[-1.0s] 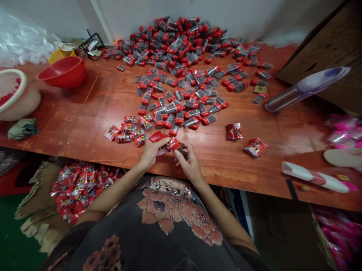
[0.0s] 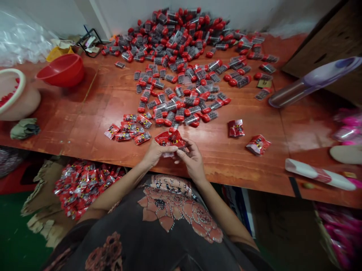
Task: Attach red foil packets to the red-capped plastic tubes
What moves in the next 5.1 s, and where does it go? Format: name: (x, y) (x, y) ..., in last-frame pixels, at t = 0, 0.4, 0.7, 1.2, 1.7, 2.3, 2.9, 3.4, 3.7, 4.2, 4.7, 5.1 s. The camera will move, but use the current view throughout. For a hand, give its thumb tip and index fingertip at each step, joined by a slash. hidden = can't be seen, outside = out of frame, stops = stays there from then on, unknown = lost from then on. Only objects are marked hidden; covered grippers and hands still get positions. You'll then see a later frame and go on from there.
stack of red foil packets: (162, 139) (161, 139) (159, 142) (154, 140) (157, 142) (150, 143) (150, 143) (153, 143) (155, 146) (151, 148) (139, 149) (102, 133)
red-capped plastic tube: (180, 143) (178, 146) (180, 143) (175, 147) (175, 147) (172, 147) (172, 147) (171, 149) (172, 148) (166, 148) (151, 147) hidden
left hand: (178, 148)/(174, 140) (175, 147)/(170, 137) (170, 141)/(166, 136) (166, 138)/(160, 138) (174, 147)/(167, 144) (164, 140)/(160, 141) (165, 143)/(160, 139) (168, 146)/(162, 146) (171, 151)/(167, 149) (166, 149)/(162, 149) (150, 147)/(148, 147) (107, 130)/(106, 126)
right hand: (178, 150)/(181, 138) (176, 153)/(179, 146) (183, 149)/(184, 144) (177, 152)/(179, 148) (173, 154)/(180, 139) (175, 153)/(175, 143) (176, 153)/(175, 143) (172, 156)/(174, 148) (174, 154)/(176, 145) (168, 155)/(168, 144) (155, 150)/(156, 151) (134, 144)/(134, 125)

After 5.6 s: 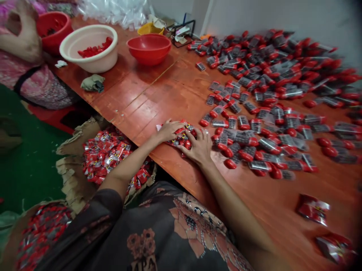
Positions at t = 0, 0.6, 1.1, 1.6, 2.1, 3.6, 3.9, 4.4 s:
stack of red foil packets: (129, 139) (83, 157) (118, 155) (158, 153) (204, 150) (211, 146) (223, 147) (228, 151)
bunch of foil-wrapped tubes: (182, 136) (112, 163) hidden hidden hidden hidden hidden hidden
red-capped plastic tube: hidden hidden hidden hidden hidden (243, 155) (244, 168) (249, 175)
left hand: (181, 132)/(188, 128) (96, 150)/(97, 151) unknown
right hand: (179, 147)/(185, 131) (135, 160)/(128, 152) (188, 173)/(188, 166) (211, 177)/(208, 169) (216, 165)/(217, 157) (242, 166)/(239, 154) (244, 175)/(242, 159) (242, 178)/(246, 161)

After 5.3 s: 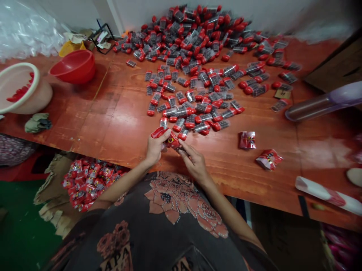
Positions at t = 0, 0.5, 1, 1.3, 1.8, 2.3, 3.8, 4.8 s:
stack of red foil packets: (159, 133) (167, 137) (168, 138) (168, 139) (164, 142) (167, 150) (162, 151) (167, 157)
red-capped plastic tube: (176, 144) (181, 144) (183, 145) (183, 146) (181, 152) (181, 156) (182, 159) (187, 156)
left hand: (170, 129)/(168, 134) (183, 145)/(178, 140) (184, 147)/(178, 141) (185, 146)/(178, 140) (179, 148)/(172, 143) (180, 153)/(175, 150) (177, 155)/(171, 153) (181, 163)/(178, 153)
right hand: (181, 153)/(178, 139) (181, 151)/(182, 145) (182, 151)/(185, 147) (181, 151)/(183, 148) (178, 157)/(181, 152) (183, 163)/(185, 158) (185, 164)/(185, 159) (191, 164)/(191, 161)

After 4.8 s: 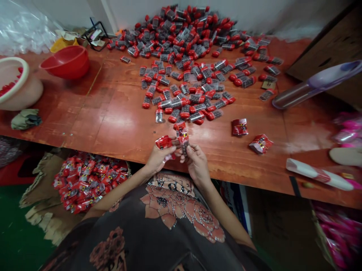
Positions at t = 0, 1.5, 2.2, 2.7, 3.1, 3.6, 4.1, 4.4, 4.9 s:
stack of red foil packets: (163, 142) (159, 143) (153, 138) (157, 135) (159, 135) stops
red-capped plastic tube: (183, 141) (174, 144) (168, 136) hidden hidden hidden hidden hidden hidden
red-capped plastic tube: (179, 125) (179, 125) (179, 125) (179, 127) (178, 139) (177, 141) (179, 145) (181, 146) (181, 142)
left hand: (177, 146)/(174, 139) (174, 149)/(171, 146) (163, 137)/(161, 135) (164, 129)/(161, 129) (167, 128)/(164, 128) (174, 134)/(169, 132) (175, 139)/(170, 133) (174, 137)/(170, 135) (178, 141)/(174, 136)
right hand: (187, 147)/(187, 146) (176, 150)/(175, 144) (166, 140)/(164, 133) (181, 128)/(174, 125) (178, 142)/(177, 136) (176, 145)/(174, 135) (176, 147)/(179, 146) (177, 149)/(177, 144) (179, 146)/(180, 143)

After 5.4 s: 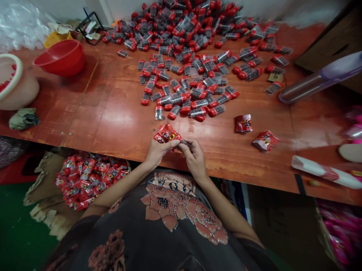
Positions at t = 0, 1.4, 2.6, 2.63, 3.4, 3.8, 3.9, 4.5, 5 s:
stack of red foil packets: (162, 135) (163, 136) (151, 135) (152, 134) (152, 132) (157, 132) stops
red-capped plastic tube: (180, 141) (182, 142) (166, 132) (167, 131) (167, 142) hidden hidden hidden hidden
red-capped plastic tube: (174, 112) (174, 112) (174, 112) (174, 112) (179, 127) (181, 134) (179, 135) (177, 137) (181, 140)
left hand: (179, 140)/(175, 137) (180, 143)/(175, 138) (164, 134)/(161, 131) (165, 134)/(161, 131) (161, 126)/(159, 127) (166, 125)/(164, 128) (166, 126)/(164, 127) (172, 129)/(169, 130) (176, 137)/(170, 131)
right hand: (180, 145)/(180, 142) (181, 147)/(180, 136) (166, 137)/(165, 130) (167, 136)/(165, 129) (177, 130)/(175, 125) (179, 137)/(178, 132) (178, 138)/(179, 131) (176, 139)/(179, 134) (178, 143)/(178, 137)

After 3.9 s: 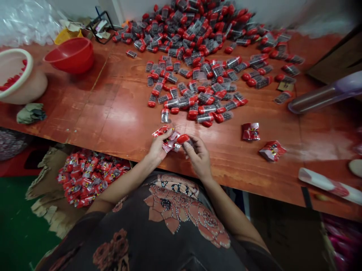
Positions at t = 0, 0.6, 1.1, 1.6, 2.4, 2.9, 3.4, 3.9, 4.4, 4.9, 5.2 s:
stack of red foil packets: (164, 135) (166, 135) (167, 135) (168, 136) (165, 135) (168, 136) (169, 139) (160, 141) (156, 137) (148, 135) (149, 134)
red-capped plastic tube: (186, 140) (184, 141) (188, 145) (188, 145) (189, 145) (188, 146) (185, 144) (181, 142) (171, 135) (166, 136) (166, 136)
red-capped plastic tube: (165, 115) (165, 115) (165, 115) (165, 115) (165, 115) (165, 115) (165, 115) (165, 115) (165, 115) (161, 115) (172, 124)
left hand: (173, 129)/(171, 131) (179, 133)/(176, 134) (183, 142)/(177, 135) (186, 148)/(180, 138) (181, 141)/(175, 133) (184, 143)/(177, 135) (186, 147)/(180, 141) (171, 143)/(169, 140) (169, 138)/(165, 134) (154, 127)/(151, 129) (155, 125)/(153, 127)
right hand: (185, 143)/(186, 136) (183, 143)/(185, 139) (185, 148)/(185, 141) (187, 149)/(187, 139) (189, 149)/(188, 139) (187, 151)/(188, 142) (186, 150)/(188, 138) (186, 147)/(185, 143) (170, 141)/(168, 130) (161, 118)/(163, 110) (170, 129)/(171, 115)

